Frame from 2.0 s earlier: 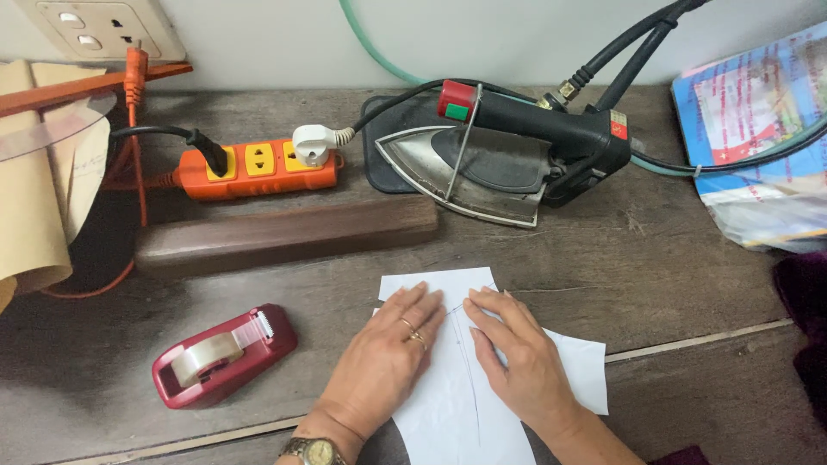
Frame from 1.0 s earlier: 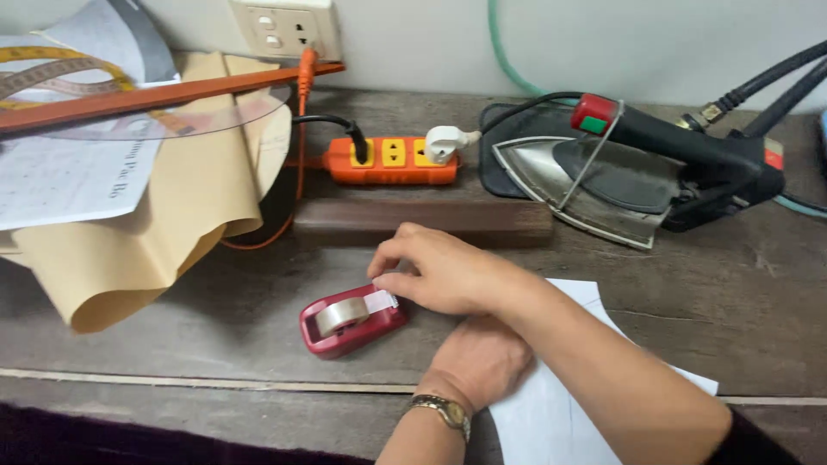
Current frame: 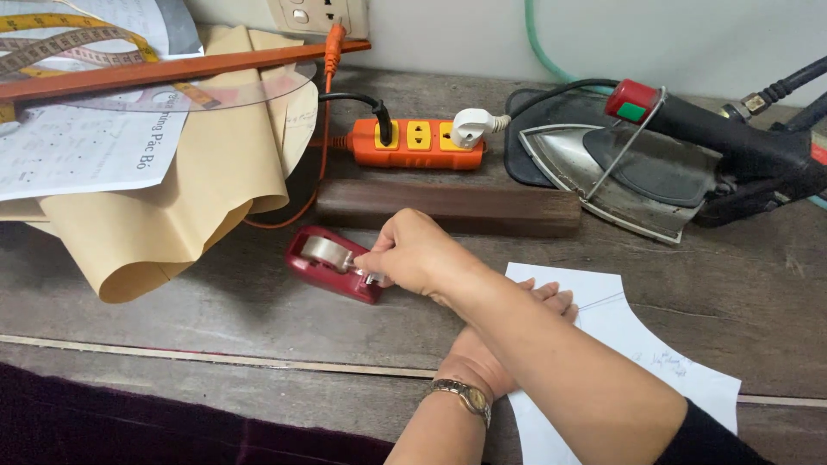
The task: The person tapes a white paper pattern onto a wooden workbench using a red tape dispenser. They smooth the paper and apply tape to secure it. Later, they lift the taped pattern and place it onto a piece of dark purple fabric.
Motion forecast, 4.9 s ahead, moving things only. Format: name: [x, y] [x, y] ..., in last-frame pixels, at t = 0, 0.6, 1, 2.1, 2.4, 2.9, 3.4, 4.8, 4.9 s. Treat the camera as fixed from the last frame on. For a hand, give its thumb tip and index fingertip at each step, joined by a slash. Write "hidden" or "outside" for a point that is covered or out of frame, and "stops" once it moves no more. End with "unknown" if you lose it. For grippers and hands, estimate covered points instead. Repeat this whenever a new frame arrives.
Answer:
red tape dispenser: [336, 264] [318, 250] [312, 253] [327, 247] stops
piece of clear tape: [362, 269] [356, 276] [348, 285] [620, 279] [628, 275] [639, 271] [624, 268] [607, 305] [607, 305]
left hand: [543, 369]/[547, 344] [557, 355]/[575, 316] [542, 348]/[565, 317] [548, 336]/[575, 306] stops
right hand: [363, 269]/[374, 272] [362, 278]/[366, 276] [356, 272]/[360, 274] [619, 284]/[613, 279] [624, 278]/[625, 280] [637, 266]/[631, 270] [645, 273]/[634, 266] [605, 298]/[607, 301] [605, 299]/[607, 301]

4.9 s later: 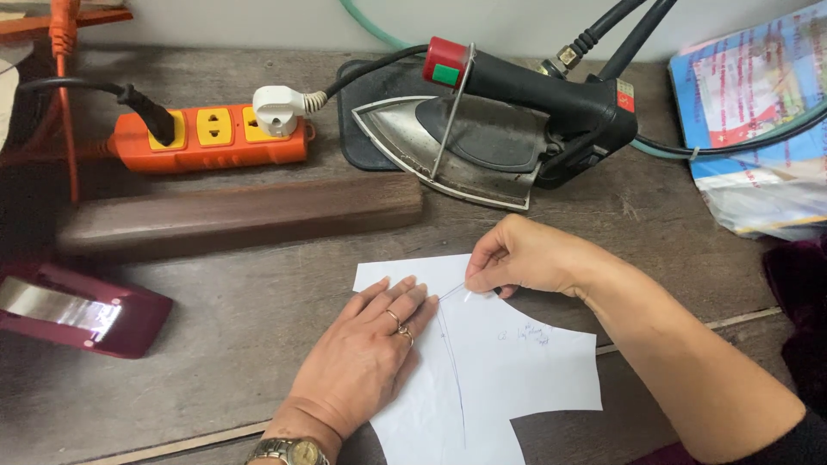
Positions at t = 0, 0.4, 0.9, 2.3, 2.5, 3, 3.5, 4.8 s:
left hand: [410, 342]/[434, 302] [410, 345]/[435, 301] [411, 344]/[435, 302] [408, 342]/[434, 301] [408, 340]/[434, 301] [415, 345]/[433, 303] [434, 353]/[444, 296] [444, 349]/[452, 298]
right hand: [465, 287]/[469, 288] [473, 273]/[476, 273] [468, 286]/[474, 288] [467, 288]/[476, 291] [465, 291]/[475, 291] [463, 293]/[474, 290] [462, 292]/[473, 292] [504, 269]/[522, 270]

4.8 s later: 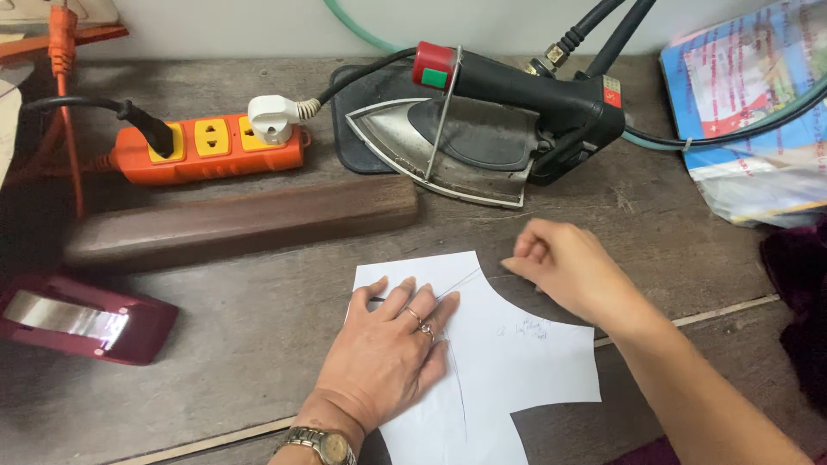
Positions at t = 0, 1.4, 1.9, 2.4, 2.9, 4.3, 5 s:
red tape dispenser: [85, 320] [85, 320] [85, 320] [85, 320] [70, 322] [58, 319] [54, 314]
piece of clear tape: hidden hidden hidden hidden hidden [159, 320] [425, 263]
left hand: [445, 347]/[452, 297] [389, 369]/[401, 317] [390, 371]/[402, 320] [390, 361]/[386, 339] [399, 358]/[411, 313] [407, 358]/[414, 312] [393, 366]/[404, 314]
right hand: [502, 266]/[520, 267] [476, 333]/[466, 293] [484, 318]/[472, 292] [109, 318]/[129, 305] [83, 322]/[119, 335] [168, 310]/[177, 333] [416, 257]/[422, 265]

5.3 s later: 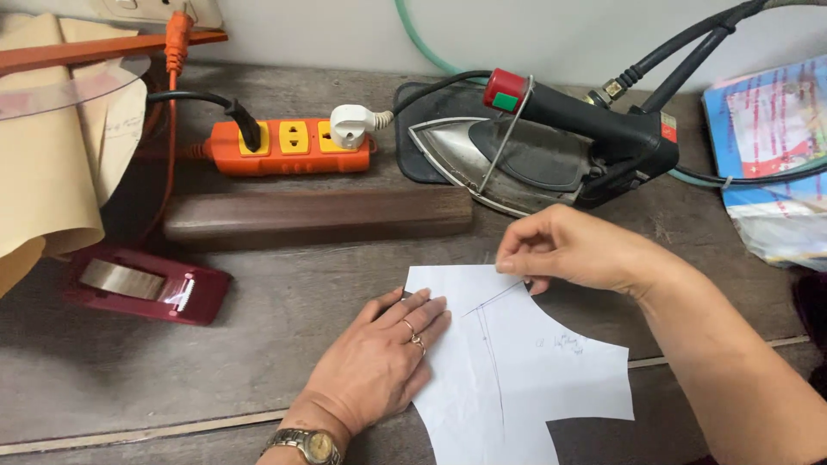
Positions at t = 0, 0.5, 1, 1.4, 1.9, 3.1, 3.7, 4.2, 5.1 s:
white paper pattern: [498, 366] [498, 366] [498, 366] [498, 366] [498, 366] [498, 366] [498, 366] [498, 366] outside
piece of clear tape: [499, 274] [475, 311] [472, 310] [472, 310] [471, 307] [468, 305] hidden hidden hidden
left hand: [431, 366]/[446, 319] [432, 363]/[444, 320] [430, 363]/[443, 320] [430, 364]/[444, 318] [443, 358]/[460, 306] [439, 355]/[454, 309] [438, 358]/[448, 312] [436, 352]/[451, 310] outside
right hand: [498, 269]/[504, 277] [480, 310]/[492, 316] [477, 307]/[495, 314] [482, 308]/[498, 315] [477, 307]/[494, 315] [473, 306]/[507, 312] [460, 354]/[452, 300] [553, 343]/[566, 310] outside

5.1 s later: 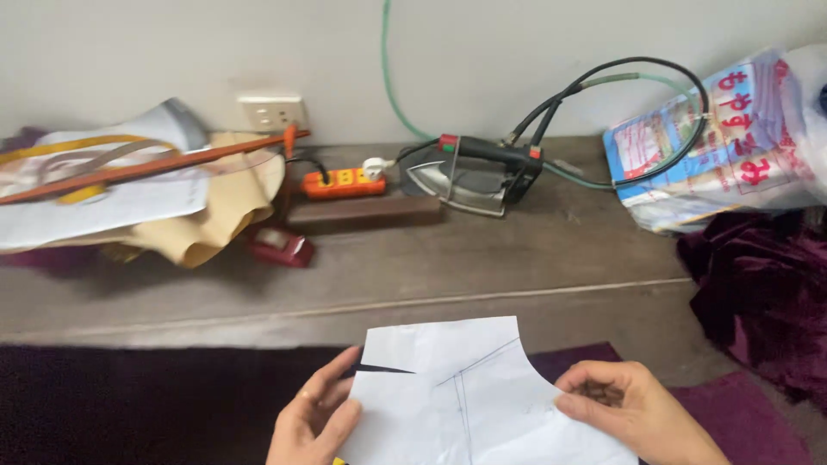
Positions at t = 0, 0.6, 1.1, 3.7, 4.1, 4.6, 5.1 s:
white paper pattern: [472, 413] outside outside [555, 445] [610, 458] [618, 453] [628, 393]
left hand: [358, 403]/[353, 352] outside outside outside outside outside outside/[627, 462]
right hand: [555, 404]/[556, 409] outside outside outside/[818, 457] outside/[825, 441] [811, 435]/[790, 421] [767, 418]/[736, 379]

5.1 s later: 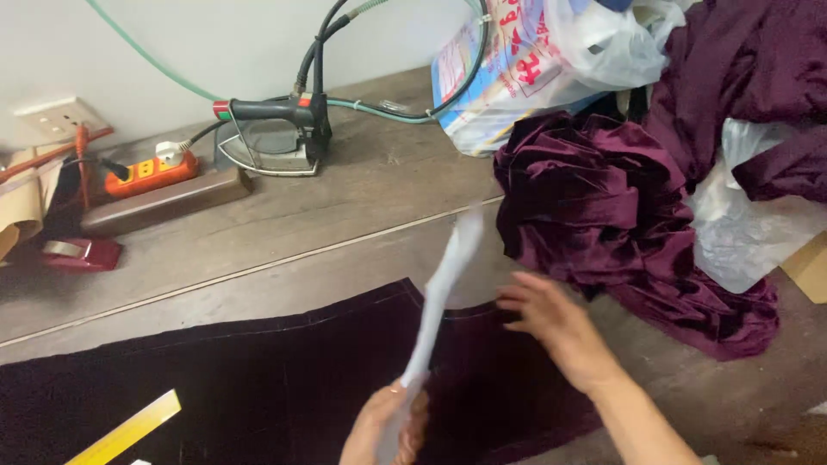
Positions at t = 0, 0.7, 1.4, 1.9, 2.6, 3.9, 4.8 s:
white paper pattern: [433, 310] [474, 325] [489, 338] [473, 363] [492, 365] stops
left hand: [409, 382]/[421, 372] [340, 358]/[403, 358] [413, 390]/[407, 374] [403, 407]/[402, 398] [421, 399]/[422, 398] [429, 401]/[429, 396] [430, 401]/[430, 395]
right hand: [527, 311]/[517, 279] [552, 341]/[548, 327] [591, 394]/[556, 391] [608, 322]/[590, 317] [597, 318]/[579, 317] stops

